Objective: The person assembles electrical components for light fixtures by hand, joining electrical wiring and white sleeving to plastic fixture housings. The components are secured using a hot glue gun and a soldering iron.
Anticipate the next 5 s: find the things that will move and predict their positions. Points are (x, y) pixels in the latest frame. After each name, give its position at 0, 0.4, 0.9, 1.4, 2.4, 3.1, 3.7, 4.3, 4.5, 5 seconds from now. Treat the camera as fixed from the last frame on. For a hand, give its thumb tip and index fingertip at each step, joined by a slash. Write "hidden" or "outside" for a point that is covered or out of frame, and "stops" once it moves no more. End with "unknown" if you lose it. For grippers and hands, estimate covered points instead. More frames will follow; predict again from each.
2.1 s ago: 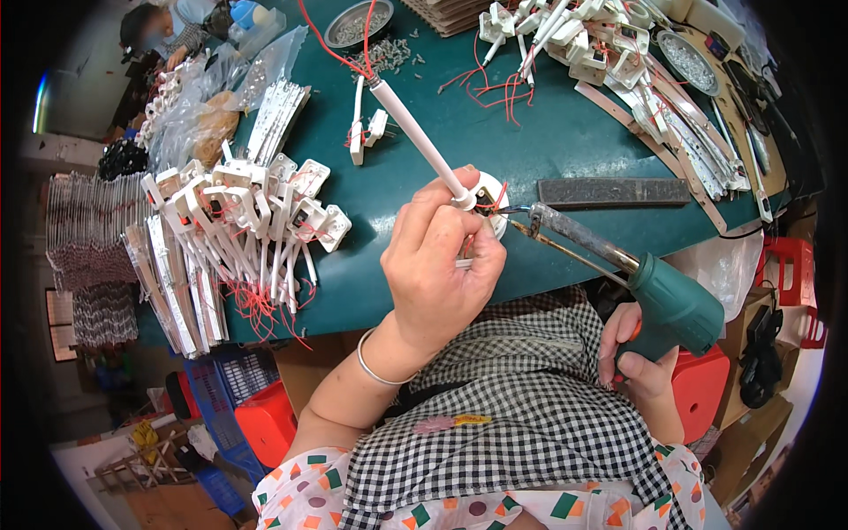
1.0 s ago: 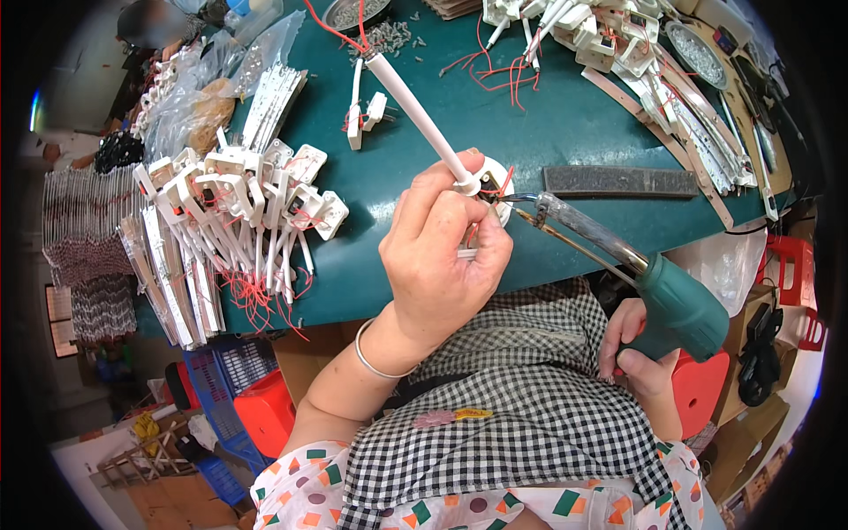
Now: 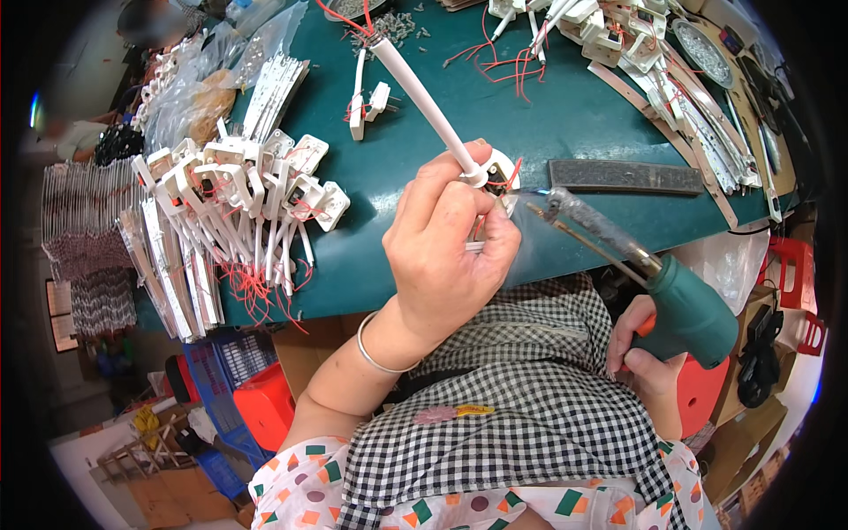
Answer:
green soldering gun: (684, 309) (677, 304) (683, 314) (687, 313) (670, 314) (684, 310) (673, 305) (715, 286) (680, 292) (674, 292)
right hand: (628, 352)/(637, 324) (619, 351)/(631, 328) (623, 356)/(630, 327) (626, 358)/(629, 310) (612, 353)/(623, 322) (626, 354)/(630, 301) (616, 354)/(621, 312) (659, 340)/(662, 281) (635, 347)/(634, 290) (622, 351)/(624, 292)

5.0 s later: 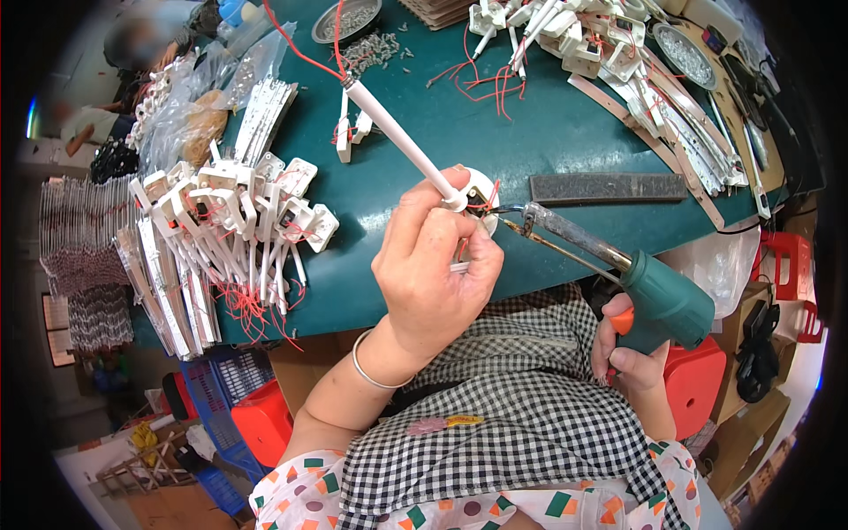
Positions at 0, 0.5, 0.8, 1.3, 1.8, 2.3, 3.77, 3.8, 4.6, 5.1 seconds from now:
green soldering gun: (660, 297) (702, 282) (773, 234) (769, 142) (680, 196) (641, 207) (610, 221) (609, 218) (645, 269) (664, 295)
white fixture housing with tube and red wires: (443, 187) (446, 185) (427, 189) (427, 194) (443, 193) (451, 198) (455, 184) (449, 184) (483, 253) (501, 268)
left hand: (473, 229)/(467, 227) (472, 221)/(469, 224) (458, 227)/(459, 230) (460, 227)/(460, 231) (470, 229)/(465, 233) (474, 234)/(471, 234) (479, 223)/(472, 221) (476, 224)/(470, 222) (509, 293)/(501, 291) (530, 313)/(523, 307)
right hand: (609, 358)/(609, 300) (653, 339)/(647, 275) (738, 265)/(735, 207) (736, 146)/(736, 133) (603, 255)/(630, 173) (540, 263)/(582, 177) (532, 261)/(575, 190) (528, 258)/(570, 188) (503, 334)/(578, 232) (523, 334)/(596, 252)

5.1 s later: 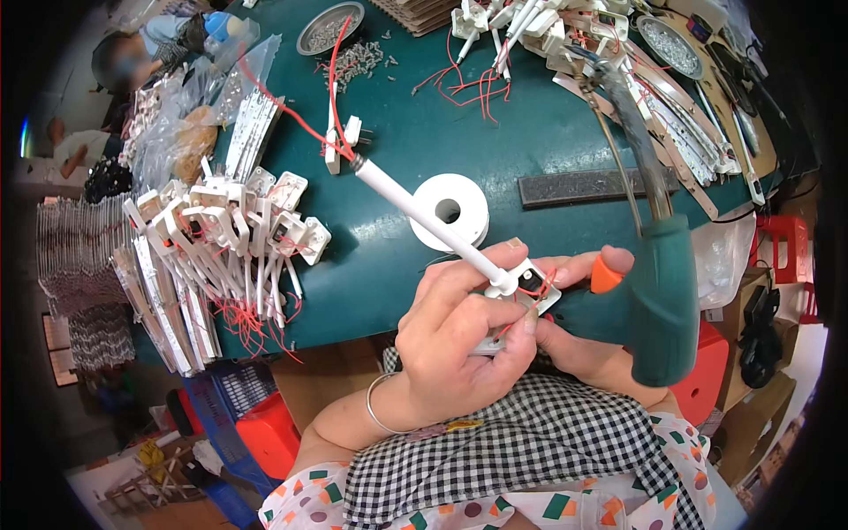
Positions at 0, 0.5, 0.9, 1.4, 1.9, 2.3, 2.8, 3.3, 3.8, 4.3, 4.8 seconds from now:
green soldering gun: (660, 291) (666, 316) (665, 314) (665, 317) (693, 258) (707, 233) (725, 240) (757, 188) (682, 98) (726, 154) (747, 228)
white fixture housing with tube and red wires: (493, 273) (516, 289) (515, 293) (510, 295) (526, 253) (427, 240) (178, 216) hidden hidden hidden hidden
left hand: (524, 317)/(516, 312) (531, 324)/(530, 323) (529, 323)/(525, 323) (529, 326)/(524, 326) (437, 320)/(414, 293) (324, 297)/(313, 285) (193, 259)/(187, 256) (171, 278)/(155, 276) (380, 259)/(368, 237) (540, 159)/(538, 132) (504, 16)/(491, 20)
right hand: (519, 338)/(588, 253) (537, 335)/(586, 260) (538, 338)/(602, 263) (522, 335)/(601, 257) (551, 302)/(635, 219) (600, 302)/(658, 190) (635, 271)/(686, 197) (694, 183)/(729, 167) (662, 130)/(693, 103) (674, 153)/(689, 151) (679, 208)/(732, 186)

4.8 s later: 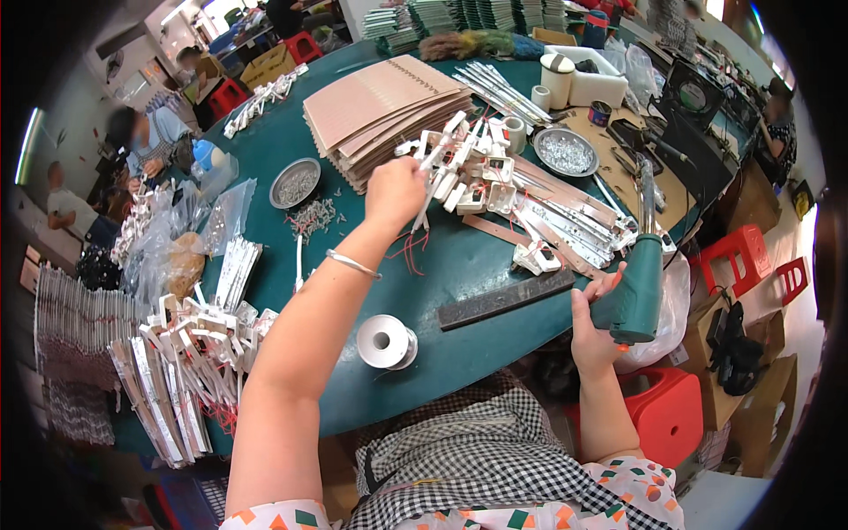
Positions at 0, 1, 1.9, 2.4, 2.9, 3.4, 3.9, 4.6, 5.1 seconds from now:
green soldering gun: (639, 285) (632, 263) (617, 257) (537, 183) (508, 216) (553, 214) (529, 219) (645, 223) (552, 258)
white fixture housing with tube and red wires: (439, 147) (360, 133) (352, 173) (424, 183) (407, 167) (434, 192) (428, 182) (466, 259) (420, 342)
white fixture housing with tube and red wires: hidden hidden (403, 220) (444, 239) (437, 239) (458, 267) (431, 253) (459, 266) (459, 266)
left hand: (422, 171)/(414, 174) (354, 192)/(362, 196) (351, 225)/(359, 227) (393, 229)/(401, 229) (391, 220)/(404, 223) (402, 234)/(409, 227) (413, 218)/(427, 229) (390, 279)/(394, 302) (359, 359)/(361, 374)
right hand: (572, 294)/(614, 259) (554, 287)/(599, 246) (535, 285)/(579, 240) (479, 225)/(514, 191) (442, 278)/(489, 224) (470, 252)/(506, 219) (446, 259)/(485, 213) (541, 273)/(594, 202) (467, 352)/(499, 254)

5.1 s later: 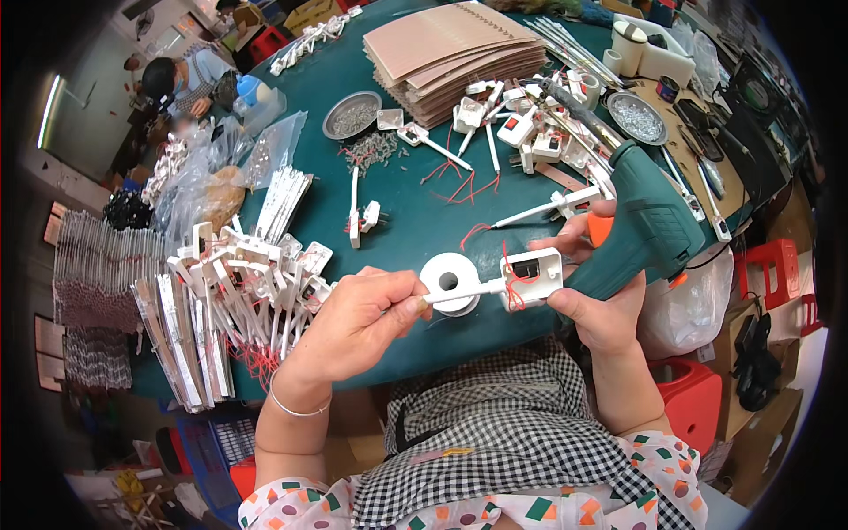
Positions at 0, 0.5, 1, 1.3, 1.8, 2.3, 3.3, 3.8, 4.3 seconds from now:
green soldering gun: (647, 212) (606, 234) (577, 239) (547, 298) (565, 315) (603, 300) (606, 272) (607, 271) (587, 258)
white fixture housing with tube and red wires: (506, 284) (483, 298) (472, 302) (453, 314) (449, 343) (440, 367) (409, 312) (409, 291) (427, 299)
left hand: (425, 301)/(422, 318) (405, 303)/(410, 300) (456, 289)/(467, 277) (434, 292)/(442, 292) (377, 300)/(400, 304) (415, 330)/(427, 334) (421, 290)/(415, 293) (423, 272)/(428, 269) (427, 283)/(431, 274)
right hand: (552, 302)/(589, 200) (516, 320)/(552, 230) (493, 317)/(527, 237) (493, 341)/(510, 297) (478, 405)/(497, 311) (481, 338)/(522, 297) (517, 313)/(546, 250) (530, 305)/(548, 264) (511, 303)/(534, 232)

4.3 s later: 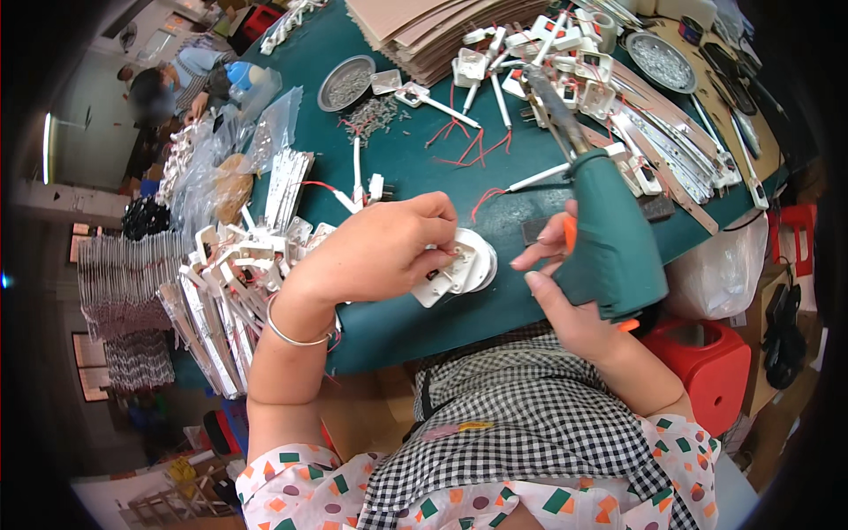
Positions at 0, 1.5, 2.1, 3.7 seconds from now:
green soldering gun: (612, 232) (663, 224) (672, 295) (661, 288)
white fixture housing with tube and red wires: (439, 278) (462, 257) (469, 256) (468, 253)
right hand: (528, 280)/(550, 204) (608, 301)/(628, 214) (624, 371)/(637, 285) (612, 359)/(629, 322)

